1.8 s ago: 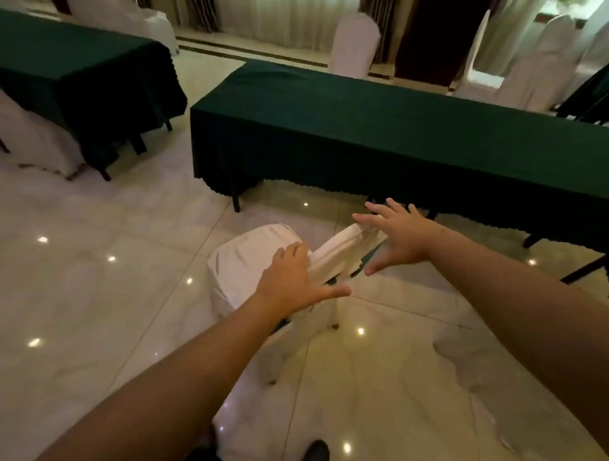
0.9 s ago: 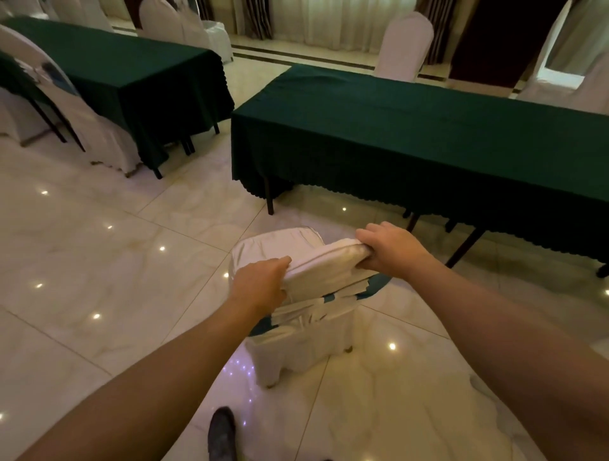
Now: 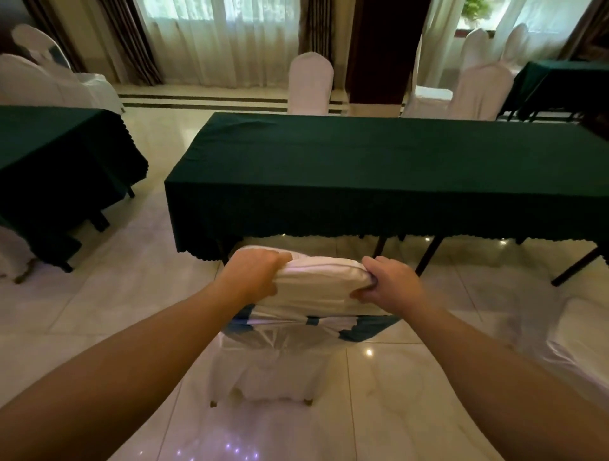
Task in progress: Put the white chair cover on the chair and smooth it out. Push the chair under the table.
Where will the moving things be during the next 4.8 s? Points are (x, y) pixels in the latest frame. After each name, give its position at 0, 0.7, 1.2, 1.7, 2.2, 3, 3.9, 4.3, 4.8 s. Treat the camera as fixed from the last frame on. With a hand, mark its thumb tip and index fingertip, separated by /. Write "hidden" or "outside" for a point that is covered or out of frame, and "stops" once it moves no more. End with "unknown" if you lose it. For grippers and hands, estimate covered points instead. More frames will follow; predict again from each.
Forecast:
white-covered chair with blue sash: (290, 323) (307, 237) (300, 220) (289, 221) (288, 226) (292, 239) stops
left hand: (281, 282)/(290, 258) (295, 191)/(299, 175) (283, 169)/(284, 158) (261, 169)/(259, 159) (256, 174)/(255, 164) (298, 153)/(291, 120) outside outside outside
right hand: (355, 301)/(360, 276) (349, 194)/(357, 179) (328, 169)/(336, 157) (305, 164)/(308, 152) (299, 170)/(302, 157) (304, 160)/(320, 123) outside outside unknown

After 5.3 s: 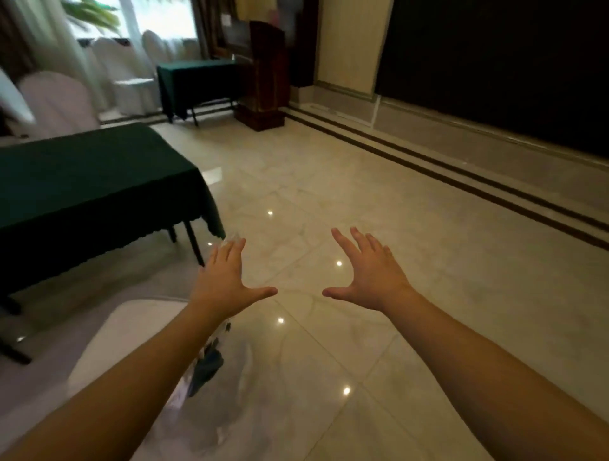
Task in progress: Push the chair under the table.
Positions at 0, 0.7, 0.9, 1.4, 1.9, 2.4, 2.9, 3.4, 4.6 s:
white-covered chair with blue sash: (176, 366) (176, 366) (176, 366) (196, 365) (191, 360) (172, 346) (152, 319) (127, 280) (79, 244)
left hand: (277, 290)/(244, 236) (232, 275)/(171, 274) (236, 281)/(175, 283) (227, 315)/(208, 311) (203, 314)/(194, 311) (151, 286)/(148, 278) (116, 250)/(119, 240) (85, 206)/(92, 199) (5, 181)/(11, 177)
right hand: (321, 292)/(338, 225) (245, 253)/(214, 210) (243, 261)/(205, 227) (241, 259)/(230, 249) (222, 257)/(221, 246) (197, 244)/(202, 235) (175, 231)/(187, 221) (144, 198)/(155, 189) (76, 179)/(86, 171)

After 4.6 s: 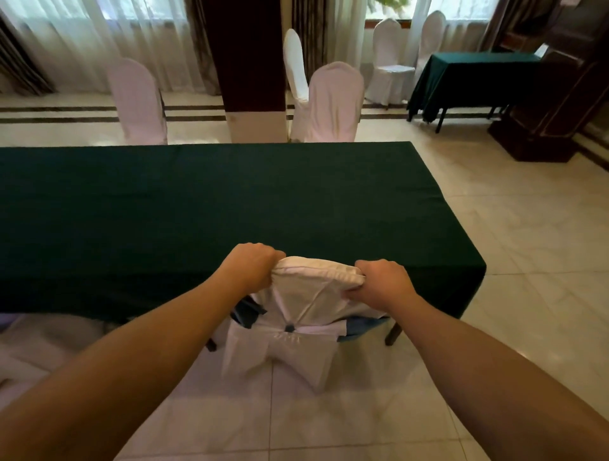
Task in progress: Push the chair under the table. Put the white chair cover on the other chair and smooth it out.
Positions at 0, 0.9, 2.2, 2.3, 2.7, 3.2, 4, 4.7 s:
white-covered chair with blue sash: (295, 323) (302, 304) (309, 332) (310, 330) (311, 317) (330, 311) stops
left hand: (269, 274)/(276, 268) (265, 268)/(269, 260) (273, 335)/(275, 309) (278, 325)/(277, 307) (282, 311)/(281, 294) (375, 291)/(361, 254) (539, 200)/(504, 184) (508, 107)/(485, 99)
right hand: (343, 289)/(361, 281) (336, 269)/(350, 259) (349, 328)/(353, 306) (348, 326)/(351, 304) (353, 313)/(353, 291) (375, 288)/(376, 258) (576, 196)/(573, 172) (531, 111)/(526, 97)

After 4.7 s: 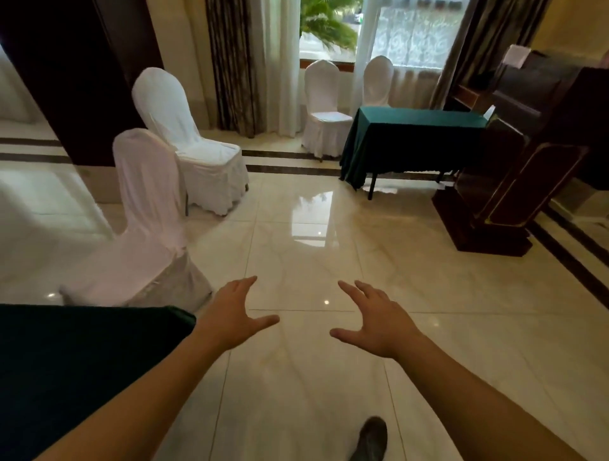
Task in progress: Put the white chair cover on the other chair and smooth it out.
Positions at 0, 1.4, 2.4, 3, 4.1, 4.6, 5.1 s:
white-covered chair with blue sash: (143, 242) (143, 242) (147, 230) (135, 230) (67, 257) (32, 291) (17, 301)
left hand: (278, 317)/(254, 274) (180, 126)/(148, 129) (175, 162)/(168, 159) (136, 157)/(130, 156) (52, 180)/(45, 178) (13, 217)/(0, 216) (4, 231)/outside
right hand: (332, 331)/(342, 279) (195, 114)/(176, 99) (143, 150)/(130, 143) (103, 149)/(92, 146) (2, 179)/outside outside outside

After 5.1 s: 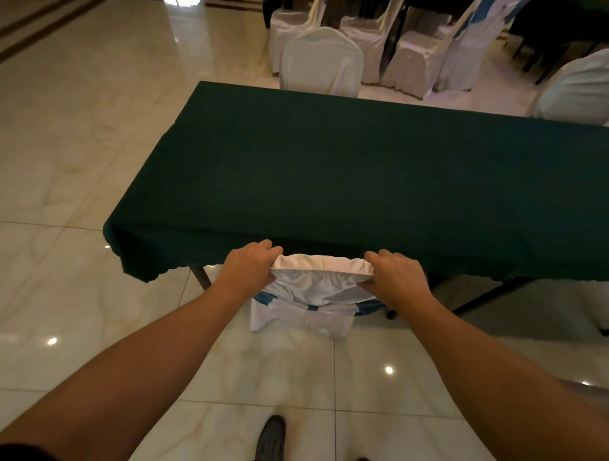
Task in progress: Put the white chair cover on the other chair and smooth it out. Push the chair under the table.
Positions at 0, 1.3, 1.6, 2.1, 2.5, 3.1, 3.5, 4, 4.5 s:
white-covered chair with blue sash: (590, 397) (590, 397) (590, 397) (590, 397) (590, 397) (590, 397) (590, 397) (590, 397) outside
left hand: (274, 280)/(274, 261) (278, 292)/(275, 261) (313, 270)/(296, 202) (476, 263)/(465, 177) outside unknown
right hand: (359, 284)/(366, 264) (345, 300)/(354, 256) (341, 270)/(361, 209) (521, 292)/(590, 227) outside unknown

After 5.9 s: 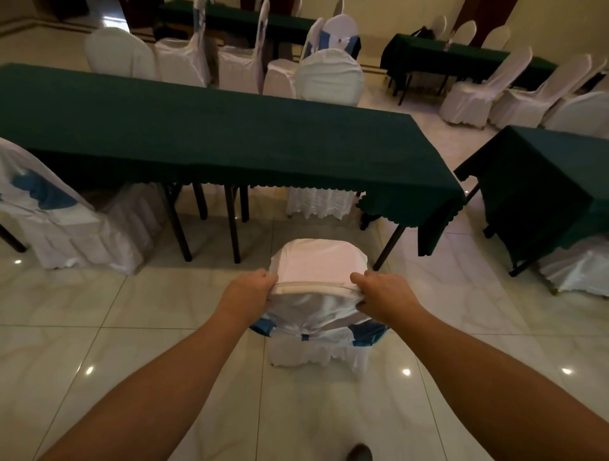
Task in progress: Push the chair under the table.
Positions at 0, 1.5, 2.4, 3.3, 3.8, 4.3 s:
white-covered chair with blue sash: (317, 309) (318, 233) (315, 230) (316, 226) (315, 227) (320, 231)
left hand: (270, 304)/(268, 292) (311, 165)/(312, 157) (311, 171)/(313, 161) (322, 168)/(316, 147) (311, 165)/(310, 160) (317, 166)/(316, 163)
right hand: (354, 302)/(351, 281) (359, 175)/(358, 165) (359, 179)/(358, 169) (351, 171)/(353, 150) (363, 174)/(362, 168) (371, 182)/(367, 174)

